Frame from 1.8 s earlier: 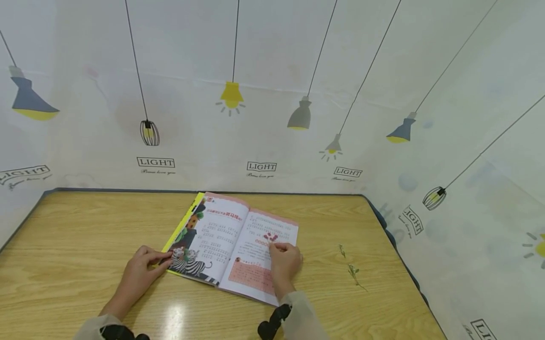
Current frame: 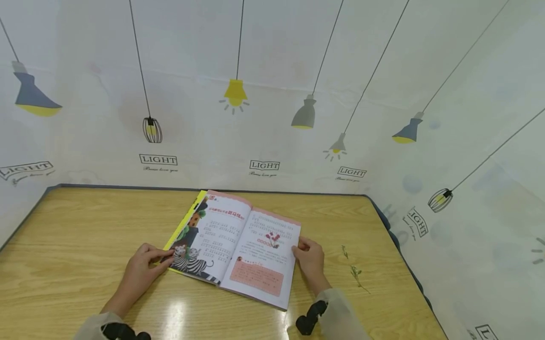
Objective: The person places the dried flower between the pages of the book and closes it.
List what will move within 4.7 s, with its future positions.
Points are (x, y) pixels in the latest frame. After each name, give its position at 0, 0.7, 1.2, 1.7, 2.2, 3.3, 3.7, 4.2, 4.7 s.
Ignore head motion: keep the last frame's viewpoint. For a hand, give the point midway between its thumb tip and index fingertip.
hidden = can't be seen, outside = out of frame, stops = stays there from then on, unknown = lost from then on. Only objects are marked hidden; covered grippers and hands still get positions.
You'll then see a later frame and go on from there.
right hand: (296, 239) (296, 235) (296, 235) (296, 237) (296, 232) (289, 216) (282, 209) (264, 199) (245, 193)

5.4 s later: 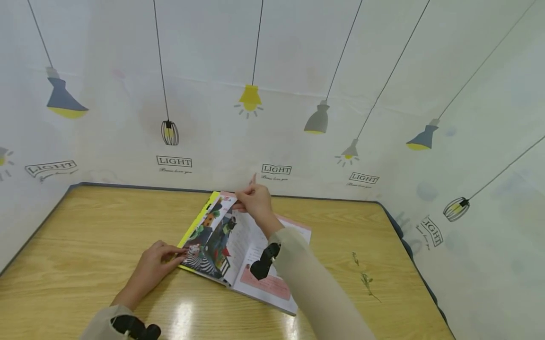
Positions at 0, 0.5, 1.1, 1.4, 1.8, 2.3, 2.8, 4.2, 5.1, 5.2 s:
left hand: (190, 251) (183, 235) (191, 237) (187, 242) (185, 247) (187, 250) stops
right hand: (239, 192) (226, 194) (218, 197) (216, 200) (215, 204) (235, 208) (259, 218) (348, 249) (370, 273) (371, 276)

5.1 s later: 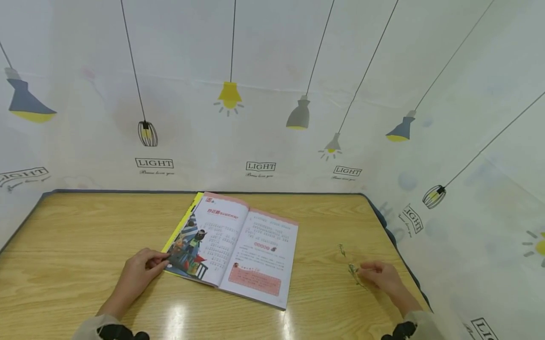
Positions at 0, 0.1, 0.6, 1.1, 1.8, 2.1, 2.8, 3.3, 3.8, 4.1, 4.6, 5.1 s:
leafy green dried flower sprig: (353, 274) (353, 274) (354, 273) (353, 272) (353, 272) (353, 272) (357, 271) (355, 271) (354, 271) (352, 269) (342, 263) (327, 257)
right hand: (356, 264) (356, 266) (355, 273) (354, 275) (355, 276) (355, 275) (355, 272) (355, 273) (355, 273) (354, 271) (345, 263) (329, 258)

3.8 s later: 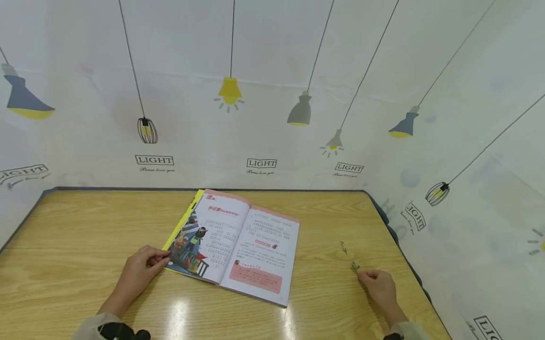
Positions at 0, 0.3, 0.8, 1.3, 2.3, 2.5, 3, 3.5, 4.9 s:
leafy green dried flower sprig: (355, 268) (354, 266) (343, 260) (328, 254) (288, 243) (282, 238) (271, 232) (268, 235) (271, 237)
right hand: (356, 270) (355, 268) (346, 260) (330, 255) (293, 245) (287, 241) (274, 235) stops

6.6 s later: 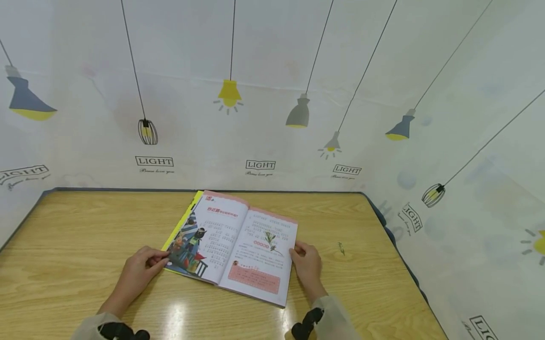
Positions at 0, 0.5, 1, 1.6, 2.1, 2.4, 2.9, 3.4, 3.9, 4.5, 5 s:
right hand: (293, 242) (292, 240) (293, 239) (292, 242) (293, 239) (293, 236) (291, 229) (286, 221) (280, 215) (269, 208) (256, 201)

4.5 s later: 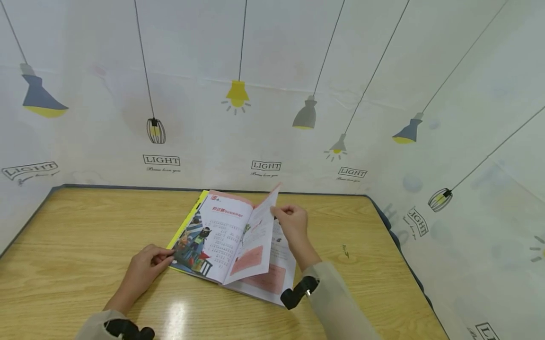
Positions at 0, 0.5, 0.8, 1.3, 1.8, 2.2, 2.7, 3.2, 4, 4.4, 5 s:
left hand: (180, 251) (179, 252) (179, 251) (180, 251) (178, 248) (180, 235) (194, 235) (183, 237) (183, 245) stops
right hand: (274, 208) (261, 202) (247, 198) (232, 196) (221, 197) (213, 199) (206, 202) (203, 205) (240, 206) (260, 210) (302, 224)

